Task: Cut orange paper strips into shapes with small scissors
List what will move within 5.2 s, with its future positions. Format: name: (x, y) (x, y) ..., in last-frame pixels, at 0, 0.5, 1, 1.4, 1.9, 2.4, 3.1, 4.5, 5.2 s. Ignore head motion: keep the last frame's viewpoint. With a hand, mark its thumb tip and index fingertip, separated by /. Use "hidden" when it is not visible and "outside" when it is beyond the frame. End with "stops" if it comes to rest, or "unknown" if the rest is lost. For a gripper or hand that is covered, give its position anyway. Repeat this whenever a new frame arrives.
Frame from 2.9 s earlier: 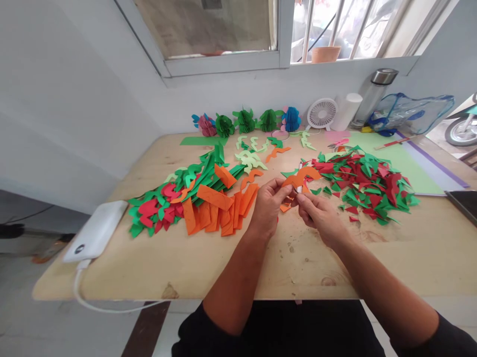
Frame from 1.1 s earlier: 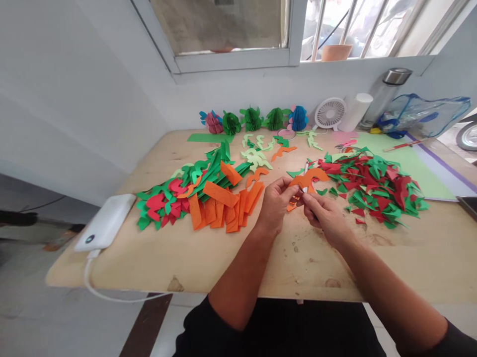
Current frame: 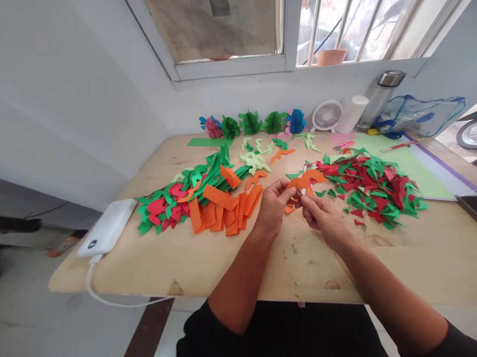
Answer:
right hand: (300, 195)/(300, 210) (300, 196)/(299, 210) (300, 196)/(299, 211) (300, 195)/(299, 210) (300, 195)/(299, 210) (300, 196)/(299, 210) (301, 195)/(299, 209) (312, 189)/(306, 200) (310, 190)/(304, 199)

